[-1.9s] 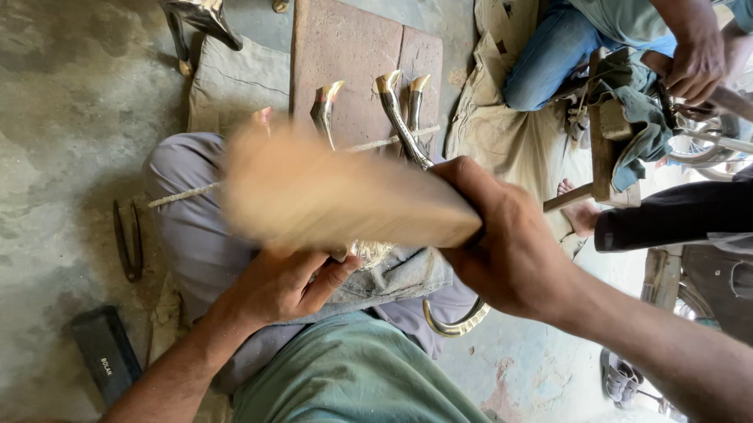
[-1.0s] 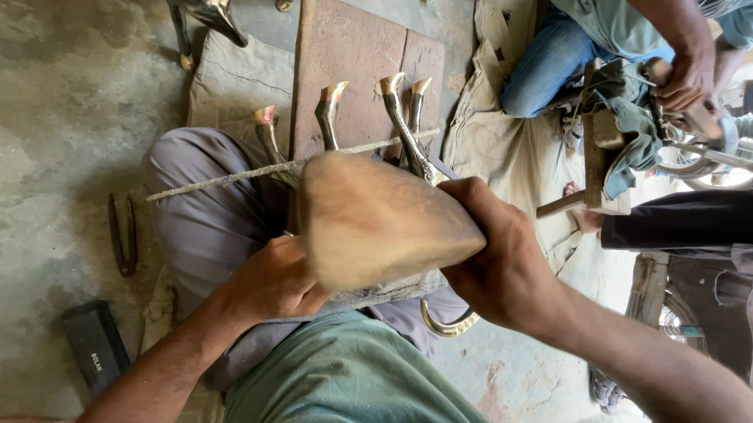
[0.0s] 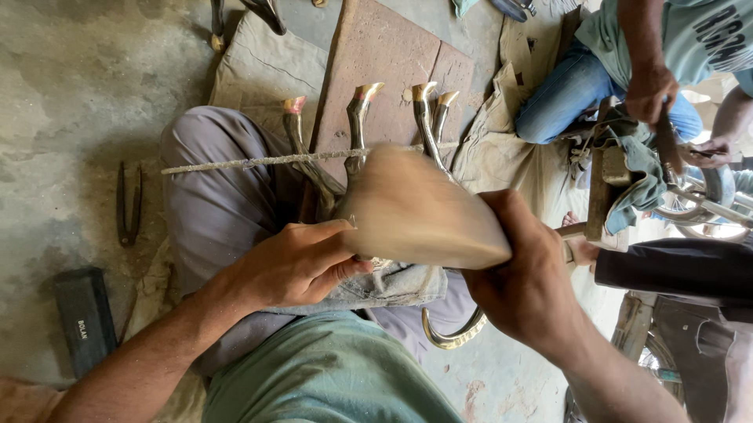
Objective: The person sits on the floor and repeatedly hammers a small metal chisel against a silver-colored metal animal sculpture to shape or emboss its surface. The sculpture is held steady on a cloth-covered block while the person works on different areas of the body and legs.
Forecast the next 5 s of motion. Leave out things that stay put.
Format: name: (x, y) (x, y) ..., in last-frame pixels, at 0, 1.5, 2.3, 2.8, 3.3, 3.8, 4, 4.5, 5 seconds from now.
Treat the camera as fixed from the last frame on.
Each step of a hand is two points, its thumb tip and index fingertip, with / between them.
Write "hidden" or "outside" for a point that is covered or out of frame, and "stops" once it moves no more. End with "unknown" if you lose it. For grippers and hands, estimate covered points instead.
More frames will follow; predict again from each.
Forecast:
wooden mallet bar: (447, 223) (461, 190) (496, 176) (472, 212) (502, 212) (506, 299) (513, 342) outside outside
small metal chisel: hidden (395, 213) (393, 223) (395, 235) (407, 232) (359, 309) (374, 337) hidden hidden
left hand: (359, 274)/(370, 249) (402, 234)/(396, 214) (399, 246)/(392, 232) (405, 253)/(394, 240) (411, 255)/(406, 234) (386, 305)/(370, 299) (396, 314)/(383, 310) (407, 343)/(400, 328) (412, 356)/(411, 349)
right hand: (475, 242)/(471, 216) (511, 206)/(511, 155) (506, 216)/(505, 186) (511, 227)/(500, 203) (530, 221)/(518, 196) (538, 291)/(538, 262) (554, 335)/(526, 316) (574, 408)/(566, 411) outside

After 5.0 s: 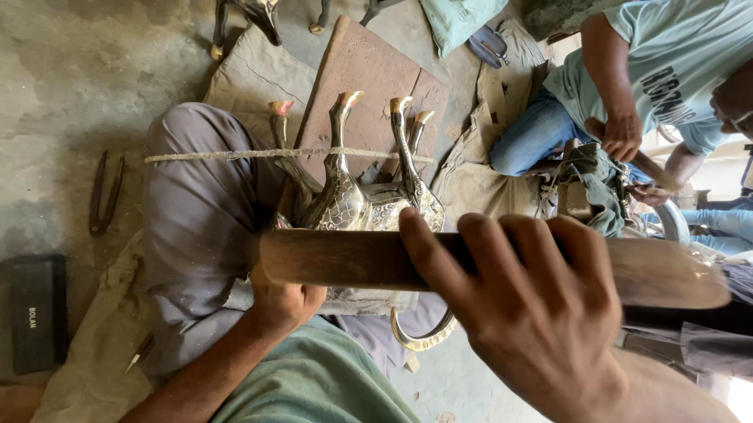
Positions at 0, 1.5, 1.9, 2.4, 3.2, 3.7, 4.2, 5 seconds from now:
wooden mallet bar: (482, 264) (443, 221) (343, 170) (324, 174) (189, 190) (238, 159) (333, 152) (395, 162)
left hand: (318, 258)/(317, 249) (293, 232)/(286, 224) (280, 225)/(267, 206) (279, 229)/(253, 204) (269, 229)/(260, 210) (262, 230)/(227, 216) (288, 230)/(262, 186) (208, 191)/(169, 173)
right hand: (447, 250)/(410, 213) (404, 201)/(367, 163) (381, 147)/(372, 121) (316, 161)/(299, 140) (293, 140)/(273, 111) (285, 124)/(272, 106) (332, 137)/(314, 122) (451, 141)/(460, 113)

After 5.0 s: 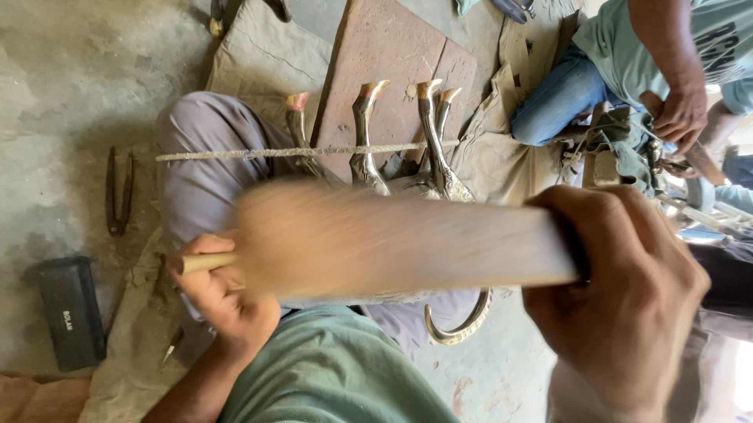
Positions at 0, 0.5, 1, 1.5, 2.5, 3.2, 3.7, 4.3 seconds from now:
wooden mallet bar: (471, 244) (620, 270) (598, 259) (559, 239) (542, 147) (480, 140) (474, 145) (467, 162)
small metal chisel: (212, 261) (326, 229) (410, 199) (411, 198) (428, 163) (430, 196) (426, 193) (423, 193)
left hand: (269, 252)/(232, 239) (352, 235)/(332, 216) (433, 217)/(411, 181) (439, 223)/(418, 190) (439, 195)/(429, 167) (434, 222)/(433, 199) stops
right hand: (532, 224)/(547, 204) (557, 291)/(568, 278) (572, 289)/(568, 272) (523, 306)/(541, 266) (526, 208)/(547, 175) (513, 206)/(521, 169) (514, 194)/(513, 165) (505, 194)/(506, 163)

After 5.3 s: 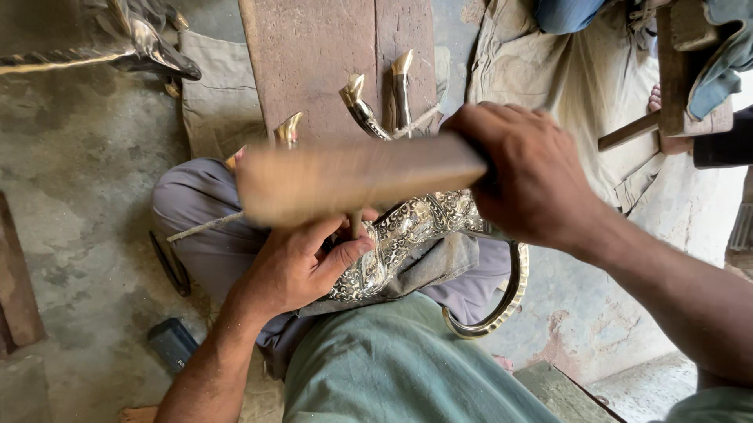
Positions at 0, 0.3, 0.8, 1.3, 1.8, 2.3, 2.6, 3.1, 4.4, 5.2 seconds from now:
wooden mallet bar: (394, 173) (434, 91) (375, 166) (387, 193) (396, 197) (518, 171) (542, 198) (522, 226) (494, 216) (510, 201)
small metal chisel: (355, 224) (355, 221) (352, 224) (353, 239) (354, 239) (346, 263) (379, 277) (385, 285) (352, 293) (320, 291)
left hand: (369, 244)/(369, 216) (366, 244)/(365, 220) (364, 248)/(365, 219) (363, 251)/(360, 230) (365, 255)/(356, 242) (368, 285)/(347, 256) (393, 298)/(370, 278) (395, 309)/(375, 284) (357, 323)/(341, 291) (332, 323)/(320, 288)
right hand: (471, 177)/(448, 142) (457, 192)/(432, 154) (455, 183)/(438, 161) (454, 187)/(442, 157) (491, 213)/(472, 177) (530, 245)/(539, 177) (559, 255)/(565, 188) (563, 238)/(535, 186) (502, 275)/(493, 225) (520, 270)/(532, 218)

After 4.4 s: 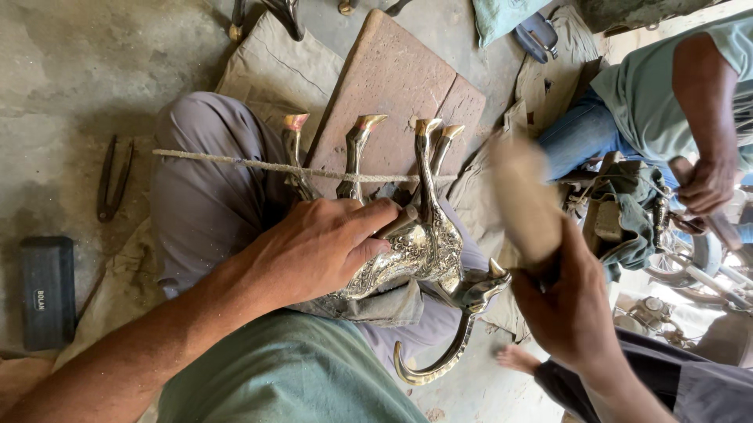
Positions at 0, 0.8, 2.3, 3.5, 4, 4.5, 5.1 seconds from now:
wooden mallet bar: (529, 211) (530, 216) (484, 218) (541, 182) (540, 164) (477, 206) (512, 177)
small metal chisel: (397, 223) (380, 204) (377, 207) (374, 191) (374, 188) (368, 182) (369, 169)
left hand: (388, 250)/(385, 219) (377, 235)/(379, 203) (367, 231)/(372, 196) (365, 216)/(365, 188) (362, 212)/(368, 183) (363, 201)/(368, 177) (360, 189)/(366, 167)
right hand: (510, 264)/(528, 217) (515, 272)/(540, 235) (498, 250)/(512, 208) (492, 232)/(509, 194) (493, 227)/(502, 187) (494, 224)/(501, 186) (488, 219)/(498, 180)

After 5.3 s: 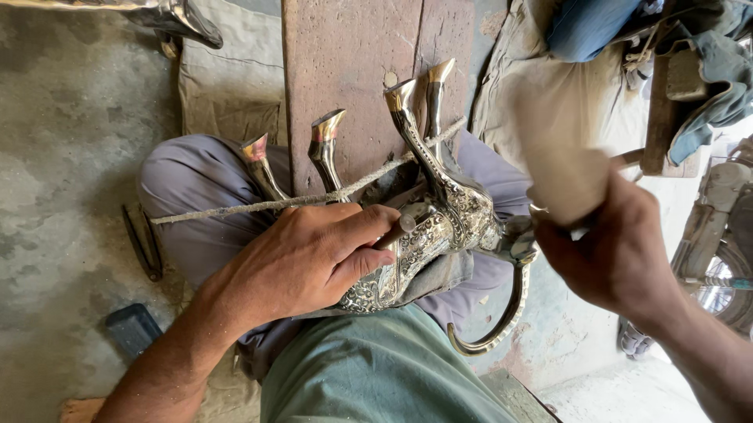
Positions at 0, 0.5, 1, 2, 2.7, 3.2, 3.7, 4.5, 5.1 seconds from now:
wooden mallet bar: (565, 165) (594, 155) (640, 100) (663, 141) (593, 226) (630, 224) (660, 106) (553, 94) (468, 141)
small metal chisel: (394, 233) (393, 220) (395, 207) (286, 161) (310, 266) (423, 227) (485, 206) (461, 182) (457, 180)
left hand: (394, 259)/(394, 226) (388, 247)/(391, 212) (389, 231)/(397, 198) (316, 170)/(313, 155) (333, 270)/(312, 250) (446, 244)/(428, 218) (480, 230)/(482, 199) (469, 212)/(448, 197) (467, 206)/(445, 191)
right hand: (551, 204)/(533, 176) (540, 199)/(542, 155) (545, 177)/(545, 142) (632, 178)/(661, 169) (557, 229)/(559, 230) (597, 233)/(601, 228) (588, 210)/(612, 177) (573, 195)/(586, 142) (539, 175)/(540, 145)

